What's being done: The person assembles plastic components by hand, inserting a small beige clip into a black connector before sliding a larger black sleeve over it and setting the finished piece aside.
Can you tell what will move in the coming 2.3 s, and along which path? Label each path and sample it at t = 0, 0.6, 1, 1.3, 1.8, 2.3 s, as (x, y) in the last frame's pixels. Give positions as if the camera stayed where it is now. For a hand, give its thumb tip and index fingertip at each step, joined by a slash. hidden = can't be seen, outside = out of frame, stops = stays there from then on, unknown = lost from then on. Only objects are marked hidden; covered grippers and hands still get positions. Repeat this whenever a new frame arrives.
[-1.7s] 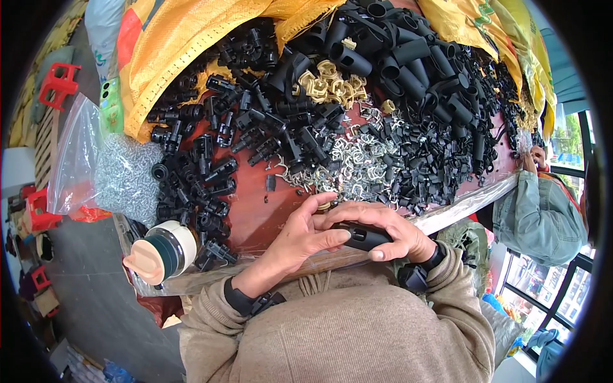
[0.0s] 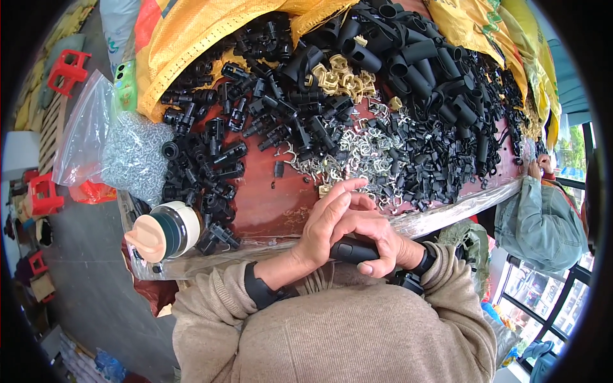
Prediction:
black plastic sleeve assembly: (355, 252) (450, 257) hidden hidden hidden hidden
black plastic connector: hidden hidden hidden (290, 174) (289, 201) (313, 211)
left hand: (340, 192)/(365, 184) (315, 166)/(312, 140) (308, 169)/(305, 155) (300, 180)/(290, 166) (287, 209)/(289, 192) (328, 224)/(327, 211)
right hand: (362, 274)/(337, 241) (461, 264)/(441, 250) (454, 244)/(460, 234) (343, 234)/(342, 224) (315, 220)/(316, 215) (336, 220)/(336, 217)

